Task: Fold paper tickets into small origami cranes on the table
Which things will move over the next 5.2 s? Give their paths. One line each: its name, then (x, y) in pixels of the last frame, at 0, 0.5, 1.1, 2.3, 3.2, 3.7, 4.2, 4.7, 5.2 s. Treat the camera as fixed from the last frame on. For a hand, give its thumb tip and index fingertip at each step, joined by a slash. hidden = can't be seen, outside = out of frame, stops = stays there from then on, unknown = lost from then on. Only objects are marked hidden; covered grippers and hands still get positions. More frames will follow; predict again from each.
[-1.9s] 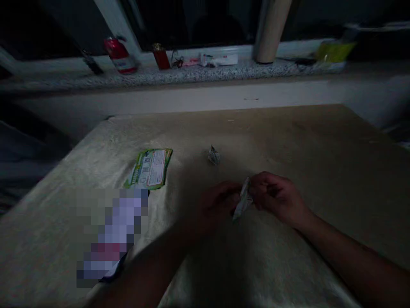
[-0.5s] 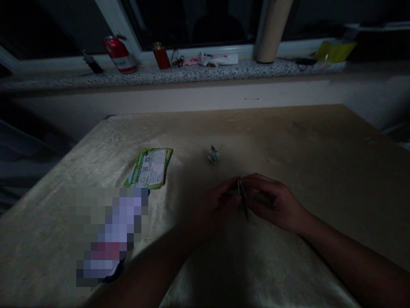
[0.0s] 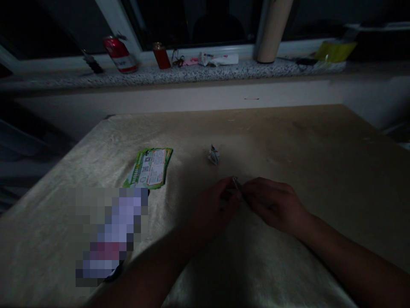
partly folded green and white paper ticket: (238, 186) (249, 187) (249, 192) (246, 194) (246, 198) (247, 202) (245, 201) (245, 201) (243, 197)
left hand: (241, 194)/(241, 183) (237, 197)/(240, 184) (243, 201)/(246, 193) (241, 205)/(243, 199) (241, 199)/(237, 211) (248, 200)/(246, 202) (243, 195)/(241, 198) (244, 199)/(243, 201) (240, 195)/(239, 197)
right hand: (250, 198)/(240, 196) (254, 188)/(246, 183) (259, 205)/(249, 212) (250, 208)/(248, 210) (253, 197)/(257, 212) (251, 203)/(254, 214) (250, 200)/(251, 203) (248, 203)/(251, 208) (244, 199)/(244, 199)

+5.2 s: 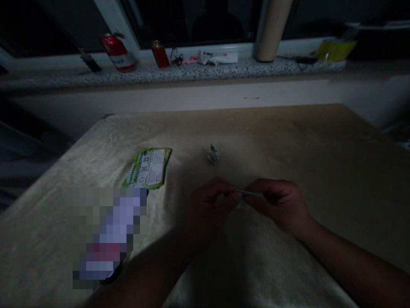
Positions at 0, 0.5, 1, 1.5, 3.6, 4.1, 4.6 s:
partly folded green and white paper ticket: (242, 197) (242, 199) (243, 199) (245, 208) (233, 206) (242, 206) (254, 190)
left hand: (240, 195)/(239, 197) (237, 193)/(238, 197) (240, 198)/(242, 197) (240, 200)/(236, 208) unknown
right hand: (244, 198)/(244, 199) (243, 201)/(245, 199) (245, 198)/(243, 198) (246, 205)/(247, 209) (252, 212)/(243, 212) (245, 207)/(237, 195) (246, 200)/(246, 201)

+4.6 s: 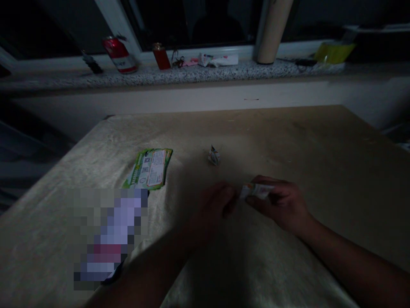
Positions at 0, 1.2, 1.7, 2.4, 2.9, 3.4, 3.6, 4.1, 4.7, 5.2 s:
partly folded green and white paper ticket: (255, 191) (249, 220) (249, 207) (246, 209) (247, 205) (249, 211) (248, 213) (255, 229) (262, 240) (252, 221)
left hand: (236, 191)/(236, 205) (244, 222)/(239, 224) (243, 213)/(236, 218) (241, 213)/(233, 216) (241, 210)/(234, 213) (243, 218)/(237, 218) (246, 222)/(241, 221) (251, 230)/(248, 230) (256, 235)/(249, 236) (245, 224)/(242, 222)
right hand: (247, 200)/(247, 202) (246, 216)/(250, 221) (246, 213)/(246, 216) (254, 209)/(246, 212) (252, 204)/(252, 213) (259, 212)/(259, 217) (256, 211)/(255, 217) (260, 243)/(256, 247) (279, 278)/(280, 263) (258, 218)/(263, 230)

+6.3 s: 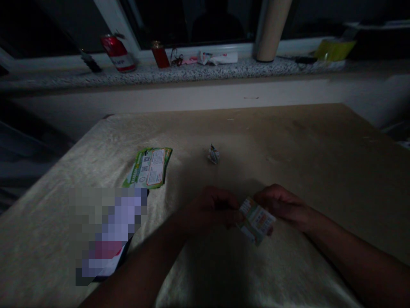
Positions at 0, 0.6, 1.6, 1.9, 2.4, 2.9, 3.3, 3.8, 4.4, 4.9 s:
partly folded green and white paper ticket: (255, 220) (243, 188) (242, 186) (243, 187) (245, 190) (245, 192) (246, 192) (248, 196) (248, 199) (248, 203)
left hand: (246, 218)/(238, 219) (237, 190)/(233, 195) (232, 195)/(232, 189) (233, 195)/(235, 190) (234, 199)/(237, 195) (233, 197)/(235, 193) (235, 195)/(236, 197) (239, 196)/(235, 205) (240, 196)/(236, 207) (242, 197)/(232, 195)
right hand: (263, 207)/(266, 227) (252, 192)/(257, 205) (252, 198)/(251, 189) (252, 199)/(250, 189) (254, 199)/(254, 193) (254, 195)/(256, 190) (254, 192)/(257, 199) (253, 192)/(260, 202) (253, 192)/(260, 203) (249, 196)/(261, 207)

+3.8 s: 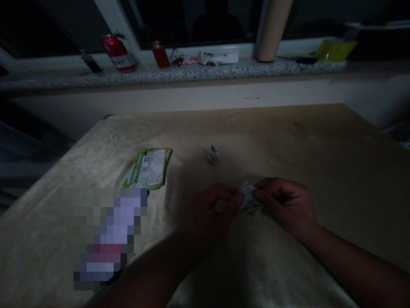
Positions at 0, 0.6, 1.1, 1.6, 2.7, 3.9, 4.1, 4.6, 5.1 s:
partly folded green and white paper ticket: (249, 198) (249, 200) (249, 204) (246, 203) (244, 201) (252, 193) stops
left hand: (240, 197)/(236, 206) (241, 198)/(237, 209) (243, 199)/(233, 196) (239, 191)/(239, 200) (235, 189)/(237, 197) (246, 200)/(243, 204) (245, 201)/(242, 200) (244, 200)/(242, 202) (245, 203)/(241, 203)
right hand: (254, 194)/(261, 203) (254, 194)/(262, 205) (251, 197)/(262, 209) (246, 204)/(247, 199) (244, 206)/(249, 210) (245, 199)/(247, 202) (250, 193)/(252, 199) stops

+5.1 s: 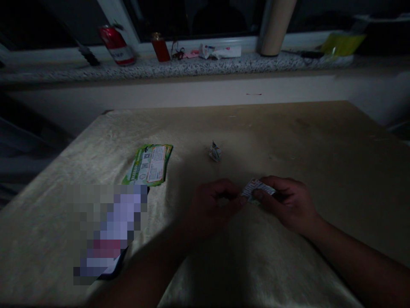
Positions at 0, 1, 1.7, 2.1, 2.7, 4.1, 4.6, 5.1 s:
partly folded green and white paper ticket: (257, 189) (251, 190) (249, 187) (251, 186) (264, 211) (247, 182) (248, 184) (248, 189)
left hand: (247, 200)/(243, 201) (243, 198)/(240, 201) (241, 194)/(239, 196) (239, 192)/(239, 197) (253, 206)/(252, 206) (236, 191)/(234, 188) (240, 190)/(238, 196) (240, 195)/(236, 204)
right hand: (251, 193)/(253, 198) (254, 195)/(258, 204) (255, 192)/(256, 195) (261, 189)/(259, 191) (267, 207)/(249, 198) (262, 188)/(261, 186) (259, 187)/(263, 193) (254, 189)/(264, 199)

